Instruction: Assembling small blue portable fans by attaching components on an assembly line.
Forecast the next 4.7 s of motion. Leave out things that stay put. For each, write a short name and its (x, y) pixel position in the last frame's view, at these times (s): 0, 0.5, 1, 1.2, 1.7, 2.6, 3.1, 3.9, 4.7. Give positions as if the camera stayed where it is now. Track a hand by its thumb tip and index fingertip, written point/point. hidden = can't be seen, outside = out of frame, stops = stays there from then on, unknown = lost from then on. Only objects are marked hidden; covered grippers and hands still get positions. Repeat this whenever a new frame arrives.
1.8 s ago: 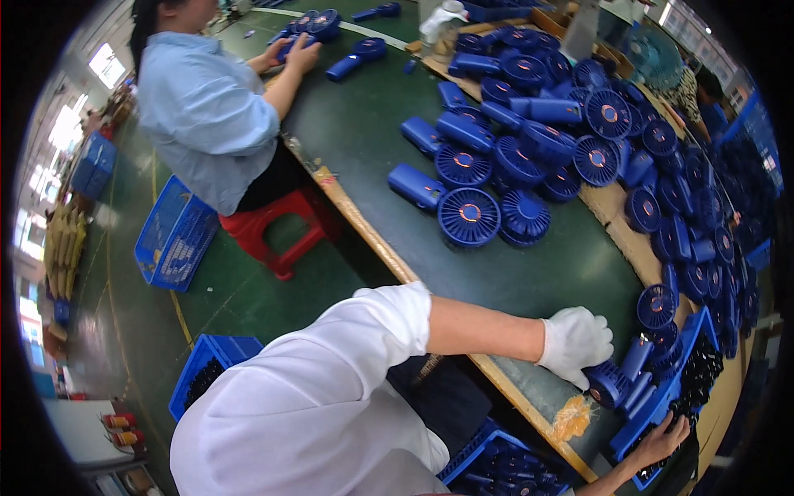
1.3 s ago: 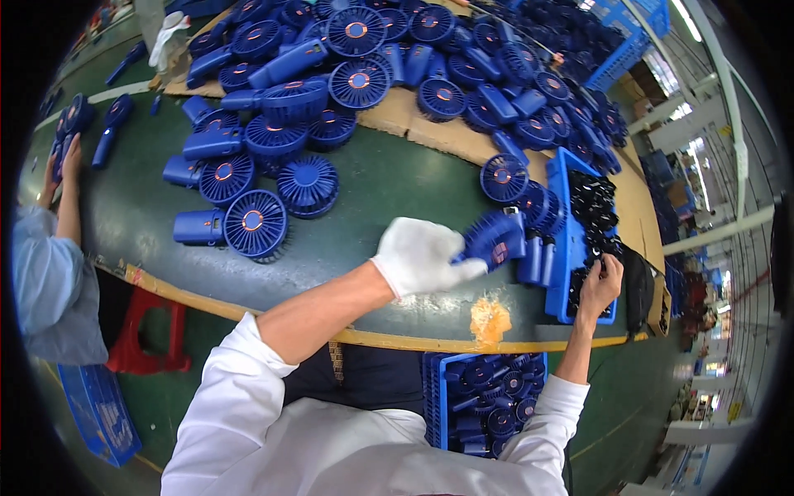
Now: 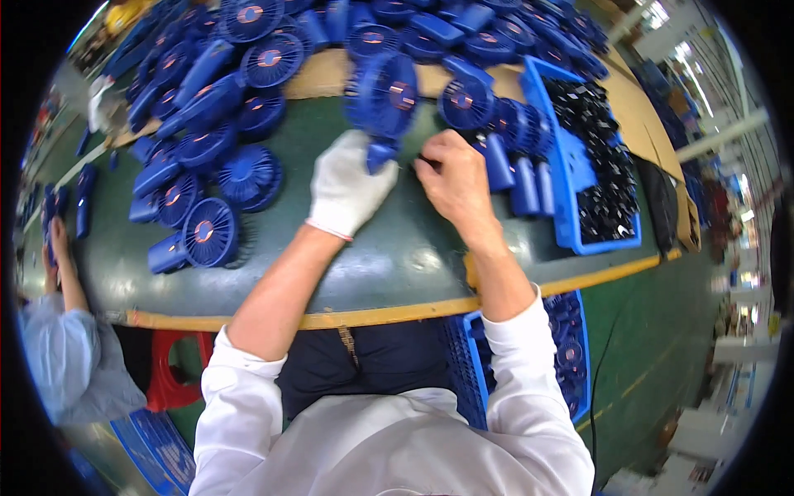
blue portable fan: (381, 105) (303, 99) (300, 126) (331, 163) (378, 148) (406, 130) (394, 99) (459, 209) (547, 322)
pair of blue portable fans: (499, 136) (499, 136) (499, 136) (499, 136) (499, 136) (459, 104) (447, 95) (514, 180) (555, 346)
left hand: (381, 160)/(365, 142) (263, 129)/(288, 130) (291, 190)/(287, 194) (331, 204)/(328, 185) (340, 161)/(369, 168) (378, 147)/(378, 146) (370, 142)/(368, 139) (382, 166)/(377, 173) (374, 180)/(374, 181)
right hand: (411, 163)/(415, 158) (359, 152)/(360, 159) (349, 153)/(343, 177) (371, 162)/(354, 173) (372, 172)/(387, 140) (413, 163)/(431, 139) (407, 128)/(412, 108) (477, 235)/(498, 214) (527, 335)/(541, 343)

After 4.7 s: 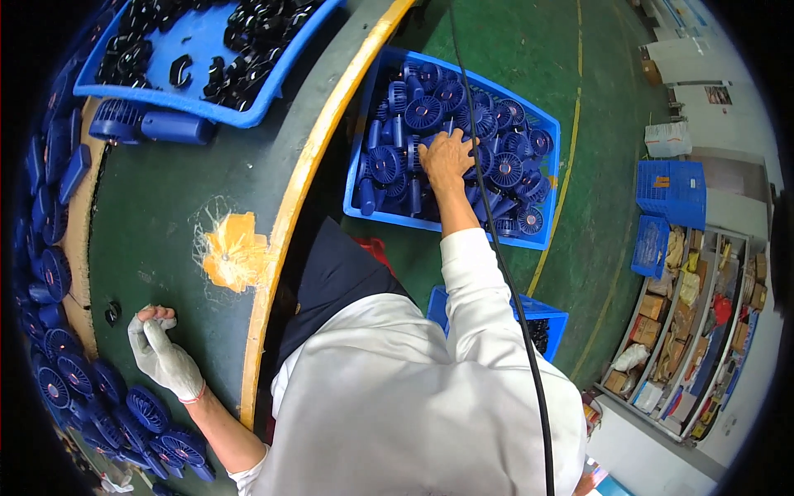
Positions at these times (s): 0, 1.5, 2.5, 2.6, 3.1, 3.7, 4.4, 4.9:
pair of blue portable fans: (459, 128) (445, 181) hidden hidden hidden hidden hidden hidden
blue portable fan: (189, 453) (189, 453) (189, 453) (189, 453) (189, 453) (186, 442) (209, 438) (218, 434)
small black plastic clip: (113, 314) (113, 314) (113, 314) (113, 314) (113, 314) (113, 314) (109, 318) (107, 299)
left hand: (145, 319)/(149, 309) (144, 314)/(151, 303) (160, 332)/(141, 327) (156, 337)/(137, 331) (168, 343)/(147, 336) (198, 449)/(188, 455) (229, 430)/(211, 450) (238, 433)/(225, 445)
right hand: (422, 149)/(444, 139) (411, 194)/(422, 195) (396, 198)/(402, 175) (395, 199)/(402, 176) (179, 193)/(177, 167) (109, 144)/(116, 129) (120, 318)/(109, 313) (121, 297)/(107, 301)

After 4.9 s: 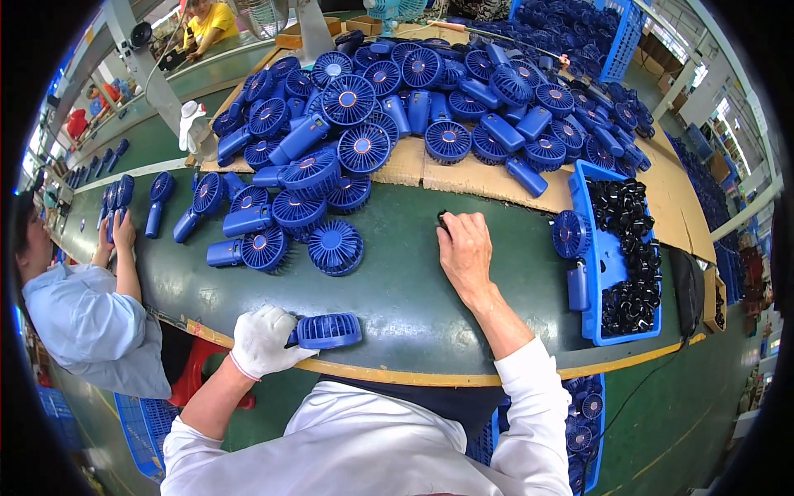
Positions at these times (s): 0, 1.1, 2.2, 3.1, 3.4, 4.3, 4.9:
blue portable fan: (320, 331) (418, 242) (451, 251) (553, 262) stops
blue portable fan: (335, 246) (335, 246) (335, 246) (371, 260) (400, 261) (415, 246) (445, 277)
small black plastic clip: (443, 219) (406, 280) hidden hidden hidden hidden hidden
small black plastic clip: hidden hidden hidden hidden hidden (548, 288) (428, 316)
left hand: (311, 347)/(292, 330) (426, 295)/(421, 273) (417, 250)/(433, 295) (355, 285)/(351, 235) (385, 289)/(373, 247) (411, 272)/(378, 266) (441, 329)/(430, 311)
right hand: (442, 233)/(442, 219) (411, 284)/(414, 278) (430, 272)/(441, 256) (574, 247)/(585, 256) (599, 257)/(606, 265) (549, 280)/(551, 276) (436, 325)/(437, 324)

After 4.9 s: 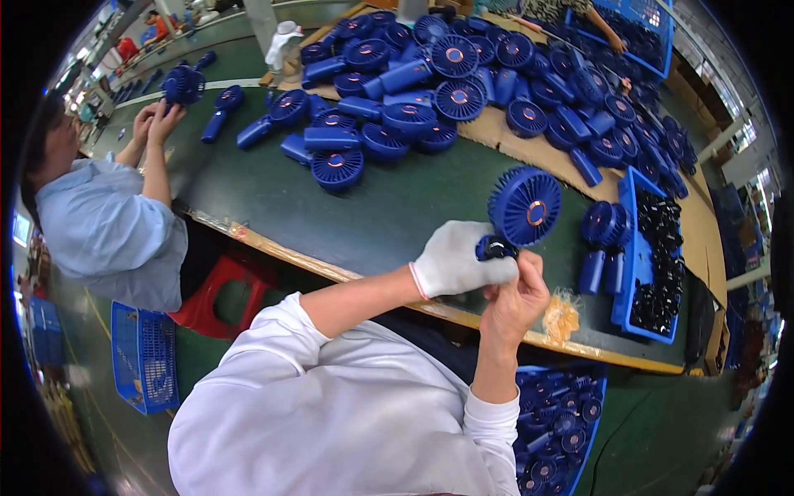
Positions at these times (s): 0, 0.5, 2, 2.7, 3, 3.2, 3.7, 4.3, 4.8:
blue portable fan: (519, 217) (513, 231) (580, 234) stops
blue portable fan: (399, 118) (399, 118) (385, 112) (505, 235) (483, 256) (463, 235) (427, 148) (505, 248) (509, 253)
small black plastic clip: hidden hidden hidden (609, 253) (566, 251) (561, 255) (500, 292) (484, 282) hidden
left hand: (505, 265)/(493, 250) (494, 261)/(485, 252) (385, 133)/(378, 99) (490, 252)/(484, 216) (471, 268)/(479, 238) (465, 249)/(472, 222) (421, 158)/(437, 181) (491, 303)/(490, 278) (499, 270)/(491, 281)
right hand: (502, 260)/(502, 261) (526, 251)/(500, 237) (630, 269)/(638, 272) (605, 259)/(615, 254) (550, 266)/(572, 251) (534, 285)/(550, 281) (486, 299)/(511, 294) (486, 292)/(495, 281) (502, 272)/(483, 261)

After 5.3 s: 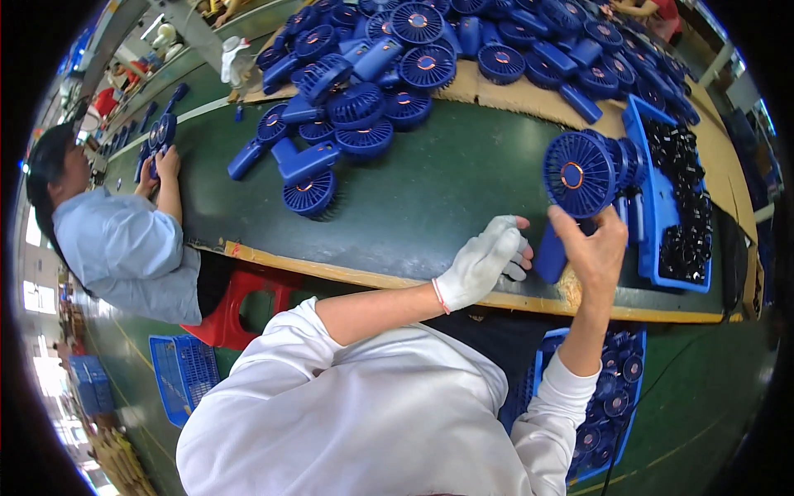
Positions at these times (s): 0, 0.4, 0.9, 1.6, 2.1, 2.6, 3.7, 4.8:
blue portable fan: (619, 174) (618, 151) (621, 233) (608, 468) (600, 464) (617, 461) (607, 458) hidden
blue portable fan: (593, 158) (591, 141) (594, 227) (604, 457) (592, 451) (614, 448) (604, 441) hidden
blue portable fan: (573, 192) (546, 129) (518, 201) (598, 446) (561, 444) (561, 444) (561, 444) hidden
left hand: (510, 230)/(522, 226) (499, 232)/(508, 207) (483, 245)/(489, 217) (461, 233)/(480, 210) (478, 239)/(476, 206) (481, 247)/(481, 212) (469, 252)/(464, 214) (554, 256)/(571, 237)
right hand: (554, 213)/(567, 204) (553, 173)/(576, 167) (552, 284)/(570, 277) (580, 456)/(585, 463) (577, 451)/(579, 457) (605, 452)/(608, 462) (603, 456)/(595, 454) (599, 328)/(602, 329)

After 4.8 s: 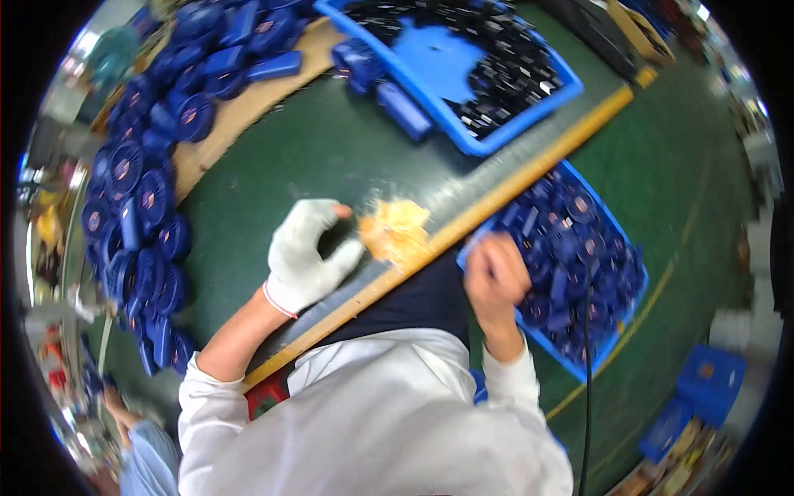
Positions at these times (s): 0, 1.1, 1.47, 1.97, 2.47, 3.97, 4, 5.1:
blue portable fan: (378, 87) (591, 329) hidden hidden hidden hidden hidden hidden
blue portable fan: hidden hidden hidden (164, 315) (266, 268) (223, 248) (228, 248) (244, 284)
left hand: (348, 242)/(341, 214) (334, 244)/(325, 224) (194, 303)/(172, 300) (177, 316)/(147, 306) (277, 301)/(242, 274) (242, 298)/(250, 281) (253, 303)/(256, 284) (233, 306)/(254, 281)
right hand: (474, 241)/(476, 240) (606, 322)/(619, 320) (600, 295)/(610, 291) (472, 93)/(483, 85) (456, 46)/(454, 28) (251, 301)/(250, 292) (251, 300)/(252, 294) (234, 316)/(223, 275)

